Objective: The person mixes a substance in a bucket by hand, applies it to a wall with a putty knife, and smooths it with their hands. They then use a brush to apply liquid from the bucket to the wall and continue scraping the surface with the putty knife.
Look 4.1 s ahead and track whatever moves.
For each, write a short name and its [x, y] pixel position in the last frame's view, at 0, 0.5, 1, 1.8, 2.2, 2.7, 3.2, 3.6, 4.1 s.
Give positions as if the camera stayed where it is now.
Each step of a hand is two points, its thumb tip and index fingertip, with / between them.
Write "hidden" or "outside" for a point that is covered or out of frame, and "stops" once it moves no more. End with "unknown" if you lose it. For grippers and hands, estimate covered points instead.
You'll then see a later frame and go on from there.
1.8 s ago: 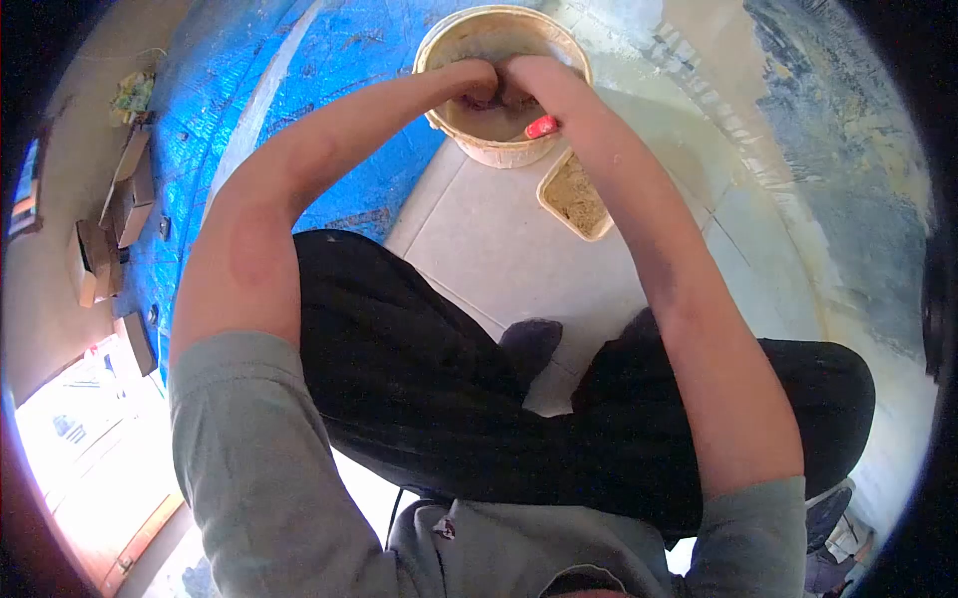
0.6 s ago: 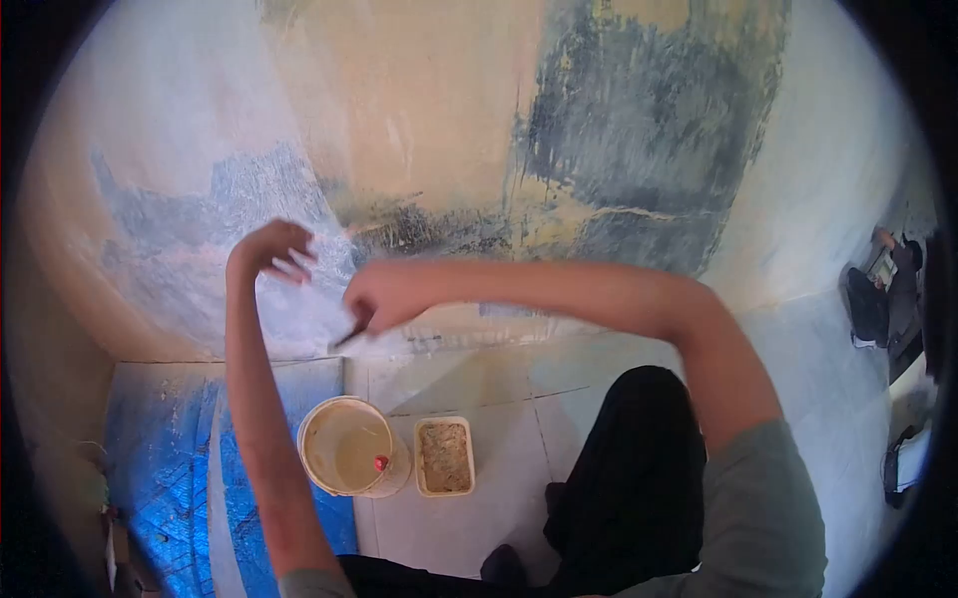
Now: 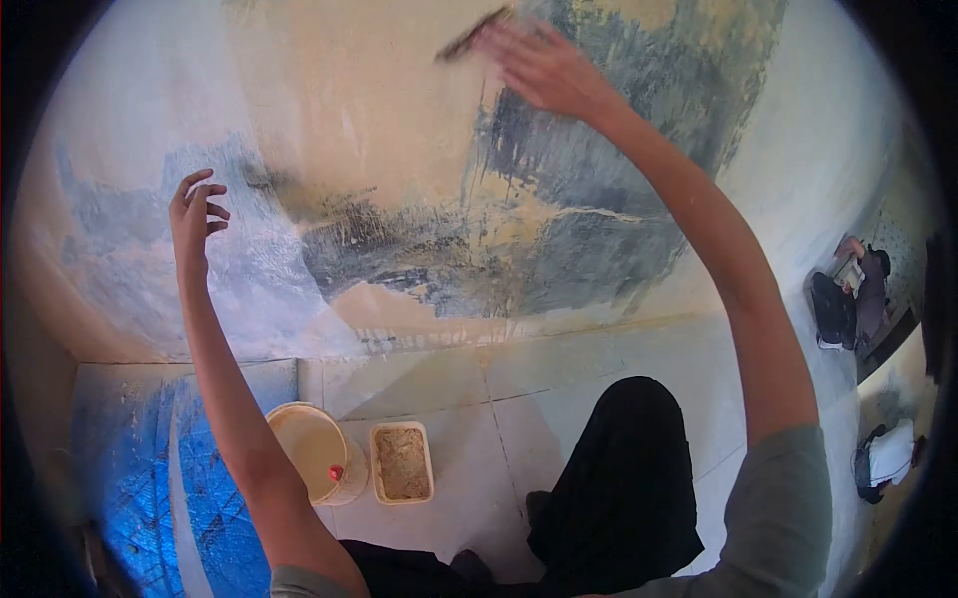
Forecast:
small flat paint-smeared scraper (folded sandpaper-like piece): [474, 34] [501, 5] [527, 9] [386, 30] [364, 15] [488, 22] outside outside outside
left hand: [209, 186]/[214, 170] [223, 178]/[224, 157] [260, 173]/[259, 152] [407, 8]/outside [364, 10]/outside [481, 35]/[483, 22] [245, 27]/[214, 6] [246, 34]/[220, 9] [244, 38]/[220, 15]
right hand: [500, 76]/[482, 42] [510, 98]/[491, 43] [524, 102]/[496, 56] [436, 109]/[448, 49] [411, 22]/outside [524, 19]/outside [511, 17]/[494, 12] outside [537, 10]/[515, 0]

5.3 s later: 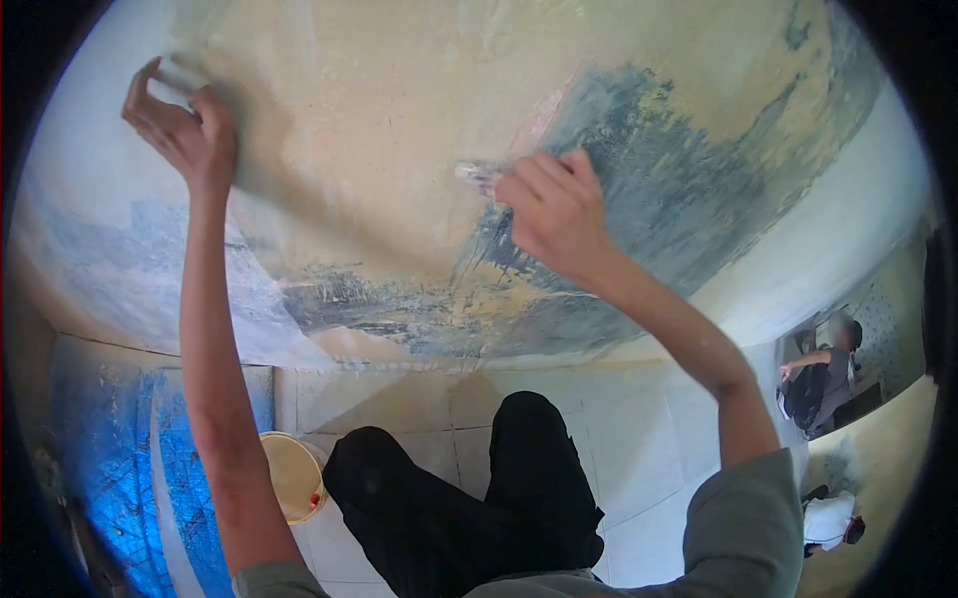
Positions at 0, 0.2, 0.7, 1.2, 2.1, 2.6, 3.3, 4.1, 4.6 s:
small flat paint-smeared scraper (folded sandpaper-like piece): [485, 178] [554, 162] [523, 185] [528, 141] [564, 60] [600, 41] [506, 154] [496, 160] [493, 156]
left hand: [197, 88]/[162, 57] [223, 96]/[207, 43] [525, 173]/[496, 142] [516, 134]/[507, 90] [247, 48]/outside [244, 46]/outside [247, 48]/outside [241, 51]/outside [239, 53]/outside
right hand: [539, 175]/[516, 174] [555, 180]/[570, 181] [541, 207]/[546, 188] [545, 216]/[530, 158] [600, 95]/[573, 78] [602, 109]/[573, 93] [560, 155]/[530, 151] [568, 123]/[537, 107] [577, 110]/[549, 94]

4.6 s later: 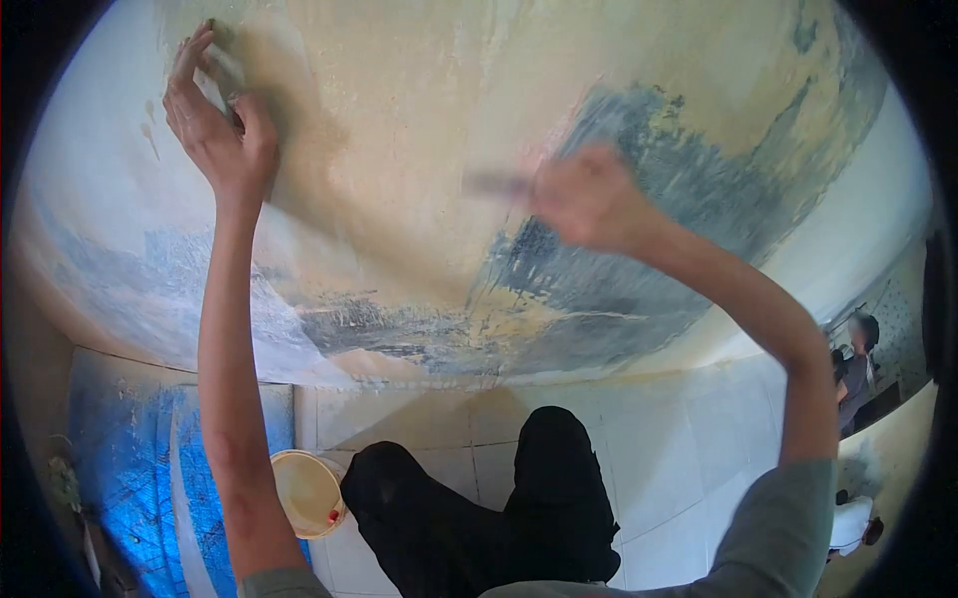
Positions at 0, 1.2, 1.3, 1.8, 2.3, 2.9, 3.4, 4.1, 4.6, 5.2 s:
small flat paint-smeared scraper (folded sandpaper-like piece): [501, 185] [584, 30] [638, 15] [503, 222] [496, 289] [489, 309] [491, 318] [461, 275] [480, 268] [478, 270]
left hand: [236, 93]/[213, 32] [237, 93]/[219, 25] [235, 93]/[217, 25] [442, 147]/[478, 65] [471, 298]/[466, 281] [486, 308]/[471, 274] [492, 324]/[481, 298] [437, 278]/[443, 277] [455, 267]/[464, 262] [463, 275]/[468, 271]
right hand: [584, 133]/[555, 119] [635, 75]/[610, 46] [630, 81]/[611, 56] [527, 254]/[516, 245] [487, 322]/[490, 296] [504, 317]/[512, 305] [509, 318]/[518, 314] [478, 276]/[492, 280] [489, 262]/[497, 273] [490, 274]/[492, 270]

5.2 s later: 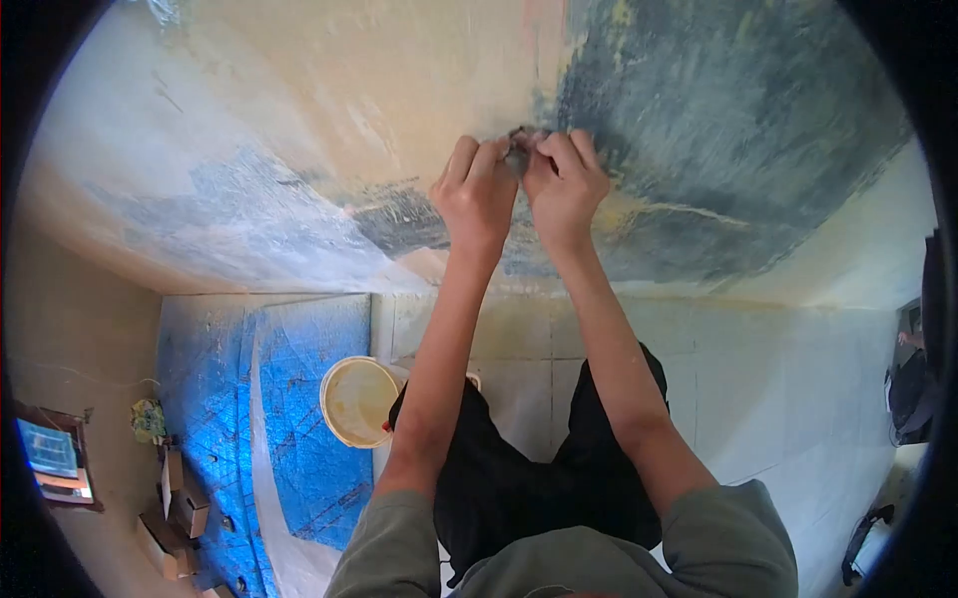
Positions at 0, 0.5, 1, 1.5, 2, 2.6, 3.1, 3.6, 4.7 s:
small flat paint-smeared scraper (folded sandpaper-like piece): [519, 141] [499, 59] outside outside outside hidden outside hidden hidden
left hand: [504, 149]/[505, 142] [474, 78]/[474, 81] outside outside outside unknown
right hand: [537, 145]/[534, 139] [531, 50]/[525, 48] outside outside outside unknown

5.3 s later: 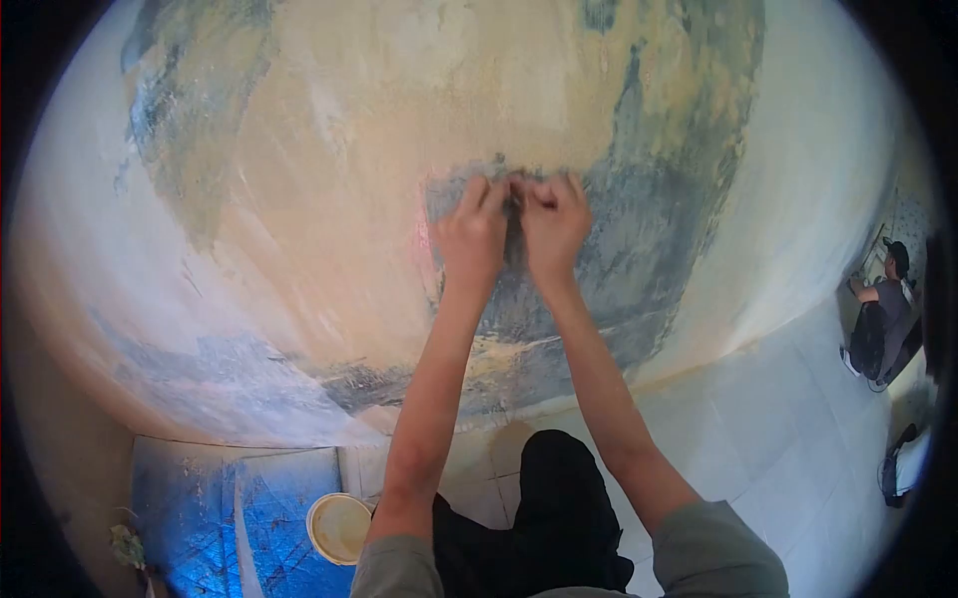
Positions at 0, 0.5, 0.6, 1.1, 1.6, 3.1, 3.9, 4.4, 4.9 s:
small flat paint-smeared scraper (folded sandpaper-like piece): [515, 185] [502, 242] [486, 316] [434, 403] [433, 387] [414, 402] [435, 376] [385, 321] [373, 267]
left hand: [490, 191]/[500, 178] [478, 254]/[487, 240] [468, 322]/[473, 310] [438, 409]/[422, 397] [435, 405]/[425, 400] [418, 416]/[411, 405] [417, 417]/[419, 404] [411, 418]/[427, 414] [389, 428]/[403, 423]
right hand: [528, 173]/[540, 185] [511, 234]/[526, 249] [494, 306]/[509, 315] [435, 398]/[441, 391] [435, 390]/[441, 380] [422, 413]/[423, 394] [436, 393]/[439, 386] [423, 322]/[407, 320] [400, 258]/[396, 257]

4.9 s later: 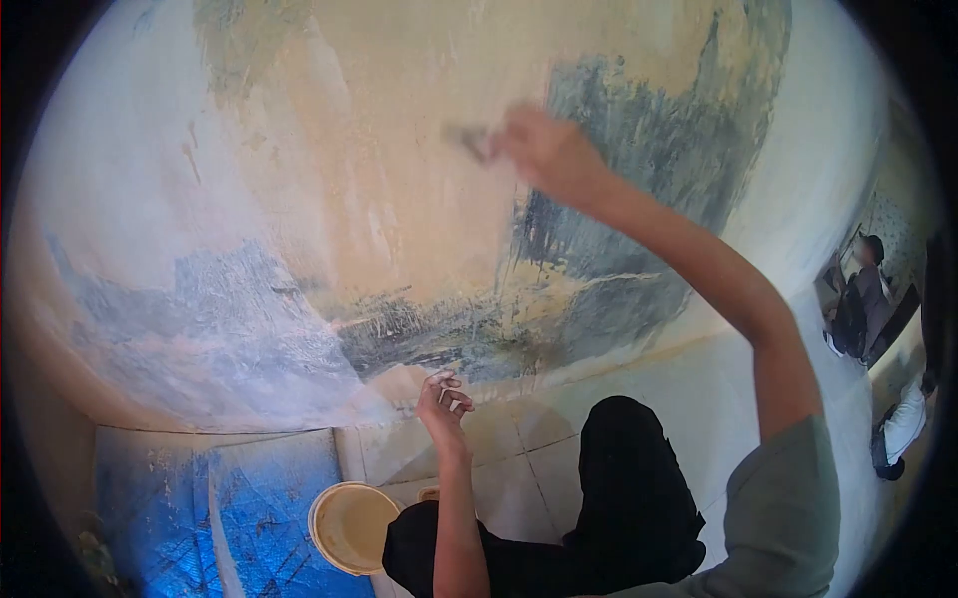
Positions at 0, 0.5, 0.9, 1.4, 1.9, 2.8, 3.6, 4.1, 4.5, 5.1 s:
small flat paint-smeared scraper (folded sandpaper-like piece): [473, 142] [498, 137] [405, 391] [364, 529] [360, 522] [355, 501] [364, 521] [363, 529] stops
left hand: [433, 382]/[450, 376] [416, 400]/[434, 394] [399, 414]/[408, 409] [396, 424]/[400, 422] [402, 425]/[408, 425] [416, 403]/[420, 401] [355, 528]/[356, 516] [379, 523]/[373, 516] [374, 526]/[367, 514] [370, 528]/[366, 522]
right hand: [513, 133]/[509, 131] [523, 157]/[509, 144] [415, 406]/[400, 400] [359, 527]/[359, 527] [370, 522]/[364, 517] [360, 501]/[359, 513] [356, 505]/[363, 512] [359, 521]/[353, 515] [363, 515]/[362, 511] [367, 518]/[374, 518]

